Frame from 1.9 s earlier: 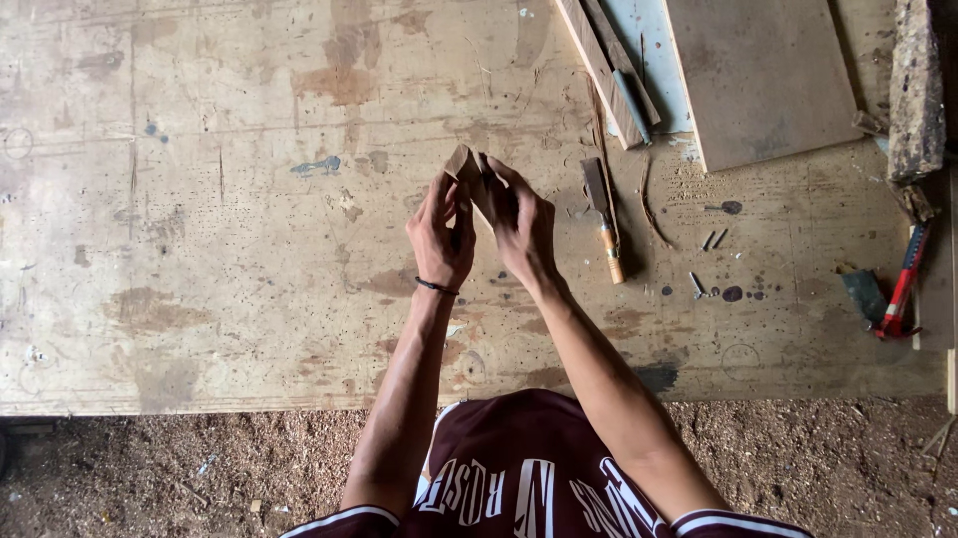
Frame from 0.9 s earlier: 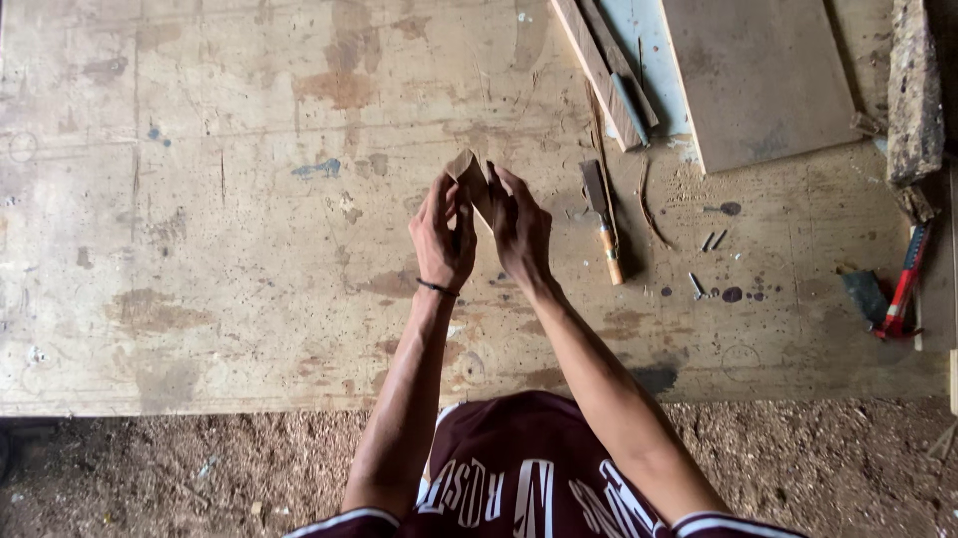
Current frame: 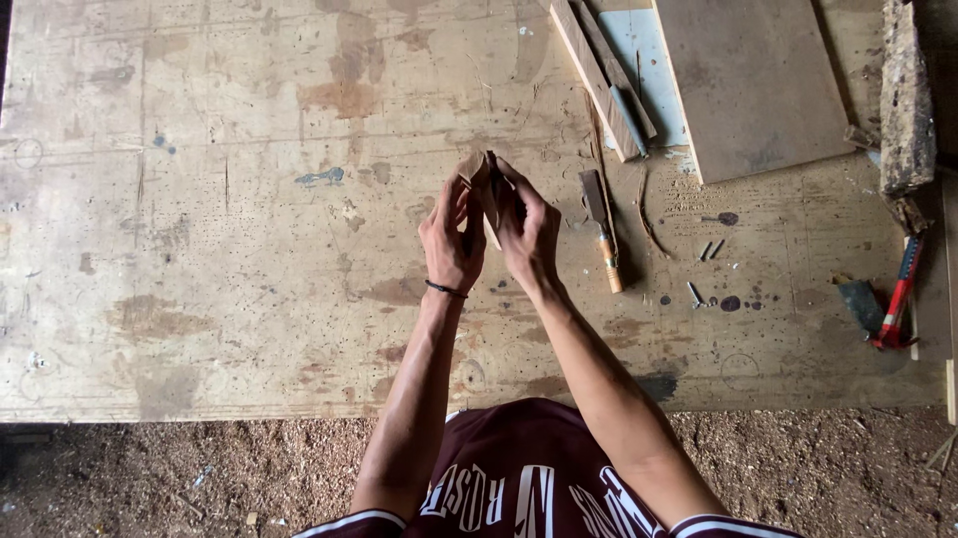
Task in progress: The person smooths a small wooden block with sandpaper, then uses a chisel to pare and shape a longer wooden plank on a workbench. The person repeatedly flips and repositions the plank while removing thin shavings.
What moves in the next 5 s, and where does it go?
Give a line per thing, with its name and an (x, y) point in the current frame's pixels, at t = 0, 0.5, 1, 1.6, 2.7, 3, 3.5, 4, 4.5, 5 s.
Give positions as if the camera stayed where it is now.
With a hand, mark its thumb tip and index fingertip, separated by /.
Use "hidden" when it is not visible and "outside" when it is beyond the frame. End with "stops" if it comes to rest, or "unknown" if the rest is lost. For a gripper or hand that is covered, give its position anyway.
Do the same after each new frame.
long narrow wooden plank: (493, 211) (492, 216) (505, 229) (524, 241) (511, 237) (513, 235) (523, 245) (528, 255) (535, 259) (530, 265)
folded reddish-brown sandpaper: (495, 173) (505, 190) (512, 184) (472, 178) (540, 173) (543, 174) (596, 158) (618, 202) (522, 245) (606, 226)
left hand: (478, 203)/(460, 161) (468, 196)/(450, 162) (453, 198)/(452, 179) (450, 208)/(454, 191) (431, 209)/(431, 192) (432, 216)/(433, 202) (431, 237)/(431, 227) (434, 248)/(434, 241) (445, 254)/(443, 247) (440, 259)/(438, 252)
right hand: (501, 186)/(500, 162) (513, 204)/(516, 171) (482, 206)/(503, 175) (473, 192)/(484, 180) (525, 182)/(532, 191) (522, 181)/(529, 191) (577, 164)/(586, 177) (601, 202)/(609, 218) (517, 251)/(535, 242) (602, 229)/(607, 240)

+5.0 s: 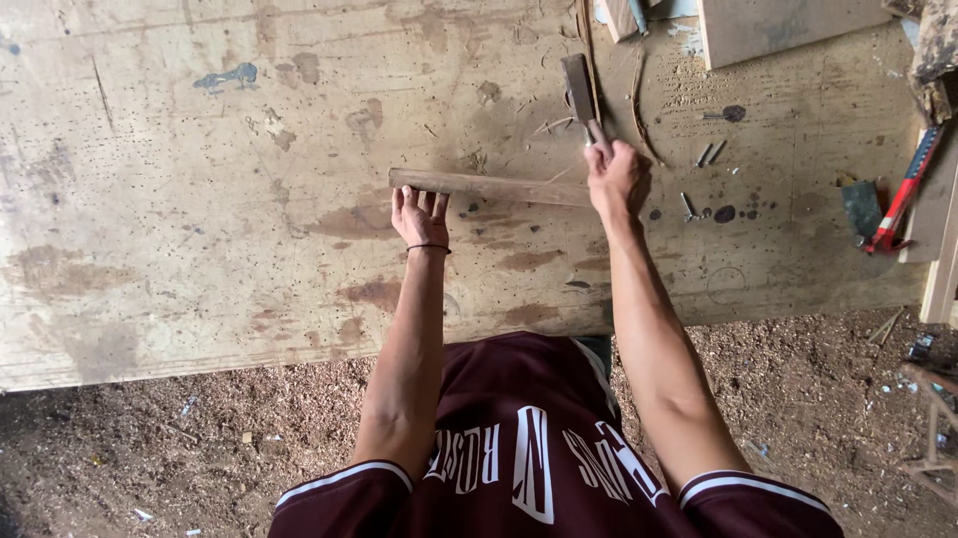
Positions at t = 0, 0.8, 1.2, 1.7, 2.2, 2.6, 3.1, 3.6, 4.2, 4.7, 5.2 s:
long narrow wooden plank: (509, 188) (493, 161) (480, 162) (473, 157) (505, 163) (508, 157) (506, 149) (503, 151) (461, 132) (428, 129) (475, 129)
folded reddish-brown sandpaper: (600, 142) (546, 177) (545, 171) (564, 144) (508, 81) (517, 69) (541, 37) (518, 60) (564, 98) (616, 105) (520, 57)
left hand: (403, 188)/(399, 178) (483, 181)/(494, 175) (483, 179)/(485, 169) (485, 193)/(489, 181) (508, 207)/(520, 186) (508, 206)/(519, 191) (505, 204)/(510, 188) (505, 205)/(504, 181) (468, 170)/(465, 152) (443, 165)/(438, 147) (483, 185)/(477, 161)
right hand: (595, 146)/(600, 158) (526, 194)/(558, 179) (532, 183)/(554, 183) (534, 159)/(567, 115) (479, 103)/(516, 81) (495, 81)/(530, 64) (525, 48)/(534, 64) (503, 72)/(533, 65) (548, 105)/(569, 114) (600, 101)/(596, 134) (492, 71)/(500, 59)

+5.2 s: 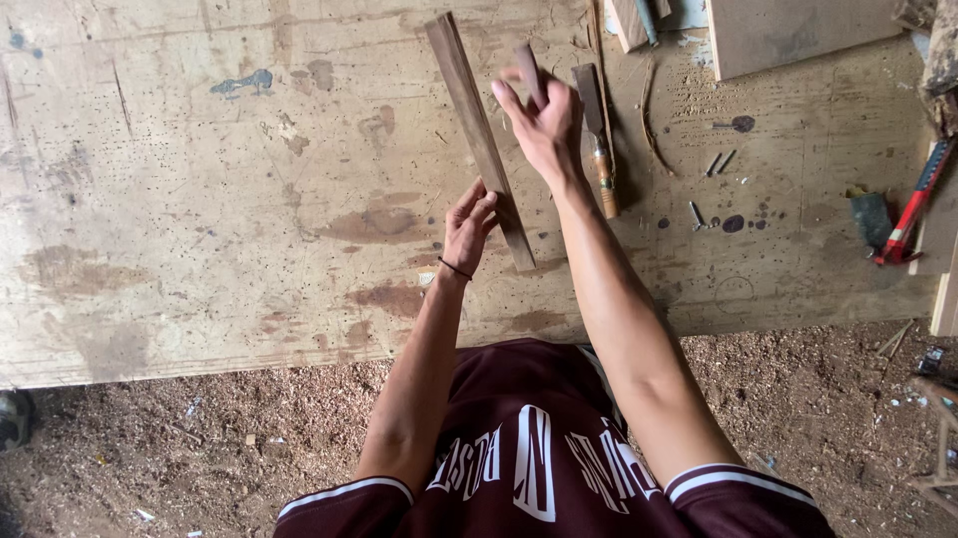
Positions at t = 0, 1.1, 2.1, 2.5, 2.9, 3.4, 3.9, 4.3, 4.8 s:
long narrow wooden plank: (484, 143) (504, 154) (482, 143) (498, 155) (496, 152) (481, 140) (486, 157) (480, 167) (474, 158)
folded reddish-brown sandpaper: (531, 76) (528, 27) (539, 65) (518, 25) (522, 14) (550, 123) (540, 161) stops
chisel with wooden handle: (599, 140) (599, 140) (599, 140) (599, 140) (599, 140) (599, 140) (599, 140) (613, 151) (568, 157)
left hand: (489, 199)/(484, 175) (509, 205)/(502, 178) (487, 199)/(485, 173) (498, 206)/(494, 178) (499, 203)/(491, 175) (481, 194)/(481, 176) (481, 197)/(479, 184) (479, 189)/(472, 199) (482, 188)/(458, 167)
right hand: (503, 88)/(511, 76) (515, 57)/(556, 30) (511, 80)/(541, 62) (488, 44)/(528, 30) (500, 41)/(541, 21) (548, 124)/(559, 97) (551, 163)/(570, 147) (601, 189)/(621, 164) (551, 194)/(560, 185)

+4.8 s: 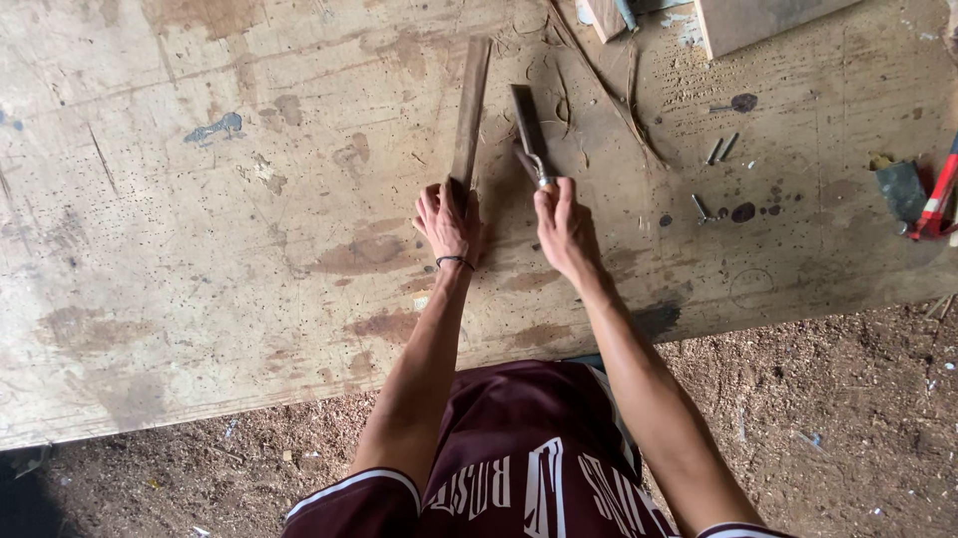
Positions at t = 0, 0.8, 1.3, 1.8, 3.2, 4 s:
chisel with wooden handle: (540, 170) (460, 125) (464, 100) (466, 72) (457, 58) (451, 49)
right hand: (544, 195)/(553, 184) (479, 194)/(488, 154) (475, 191)/(485, 154) (471, 170)/(480, 130) (467, 155)/(474, 116) (466, 141)/(474, 100)

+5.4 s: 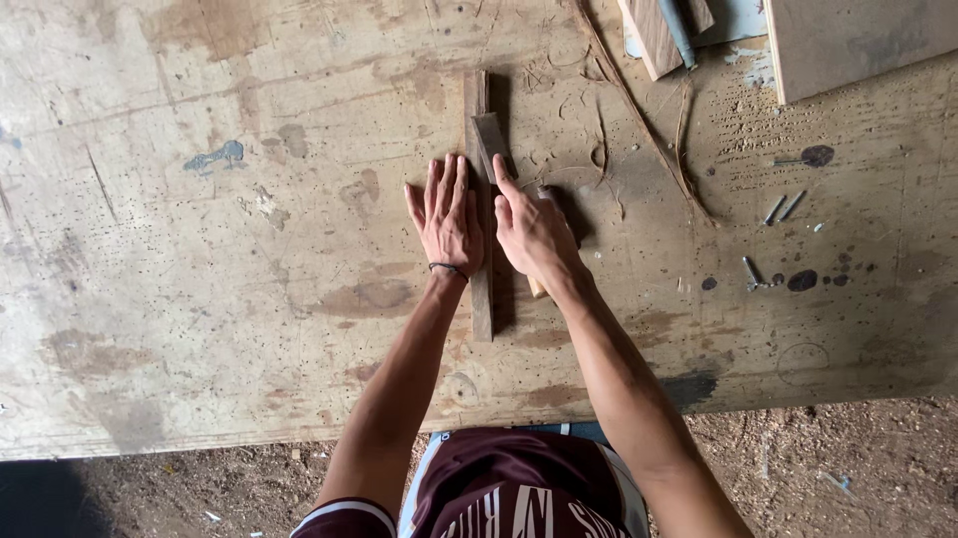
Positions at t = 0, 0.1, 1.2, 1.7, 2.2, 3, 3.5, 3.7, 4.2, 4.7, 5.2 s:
long narrow wooden plank: (481, 206) (481, 207) (481, 206) (479, 198) (480, 197) (479, 194) (480, 196) (479, 190) (470, 190) (486, 141) (487, 117)
chisel with wooden handle: (504, 197) (503, 196) (500, 163) (503, 225) (500, 199) (502, 225) (493, 147) (507, 185) (575, 212) (662, 167) (642, 243)
left hand: (471, 195)/(459, 158) (471, 194)/(459, 157) (472, 185)/(461, 150) (471, 186)/(461, 150) (470, 185)/(461, 150) (471, 186)/(460, 148) (471, 180)/(462, 144) (469, 176)/(459, 141) (484, 185)/(456, 163) (498, 150)/(521, 133) (521, 146)/(503, 107)
right hand: (502, 199)/(506, 158) (503, 198)/(507, 155) (500, 173)/(503, 124) (502, 234)/(506, 189) (499, 206)/(503, 159) (498, 231)/(503, 186) (491, 139)/(493, 97) (503, 188)/(505, 142) (571, 221)/(572, 214) (638, 180)/(651, 174) (636, 243)/(644, 258)

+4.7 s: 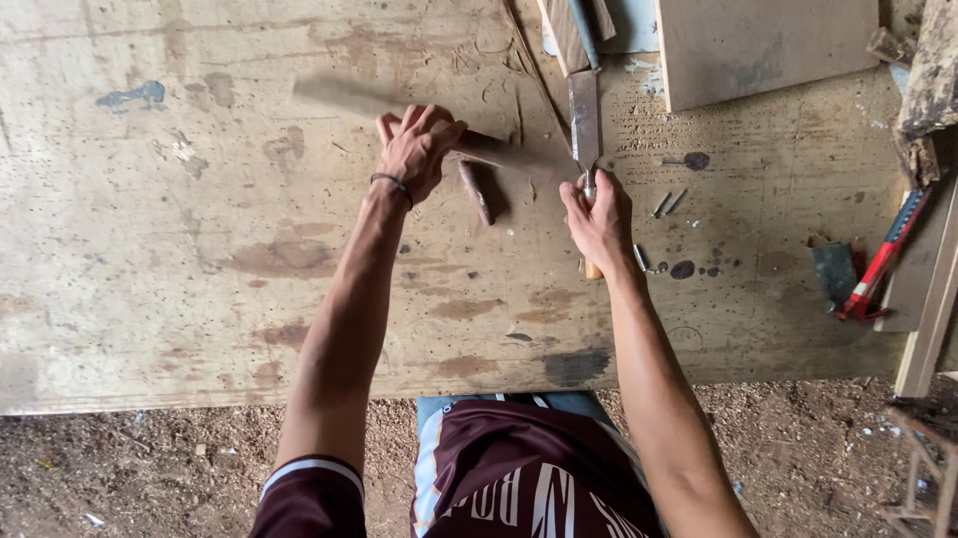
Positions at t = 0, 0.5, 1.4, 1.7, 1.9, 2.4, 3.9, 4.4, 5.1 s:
long narrow wooden plank: (431, 131) (433, 109) (424, 118) (425, 118) (423, 116) (424, 116) (437, 126) (436, 122) (453, 135)
chisel with wooden handle: (588, 173) (569, 242) (569, 290) (556, 290) (546, 285) (540, 279) (507, 226) (529, 245) (547, 252)
left hand: (442, 142)/(465, 129) (464, 141)/(449, 101) (477, 162)/(470, 137) (484, 169)/(479, 150) (486, 173)/(481, 154) (488, 176)/(482, 157) (428, 106)/(412, 104) (430, 118)/(407, 75) (443, 135)/(376, 40)
right hand: (567, 183)/(579, 179) (564, 241)/(570, 256) (566, 298)/(568, 302) (551, 297)/(555, 299) (547, 300)/(552, 297) (538, 295)/(545, 279) (504, 232)/(510, 240) (526, 260)/(536, 247) (542, 264)/(552, 248)

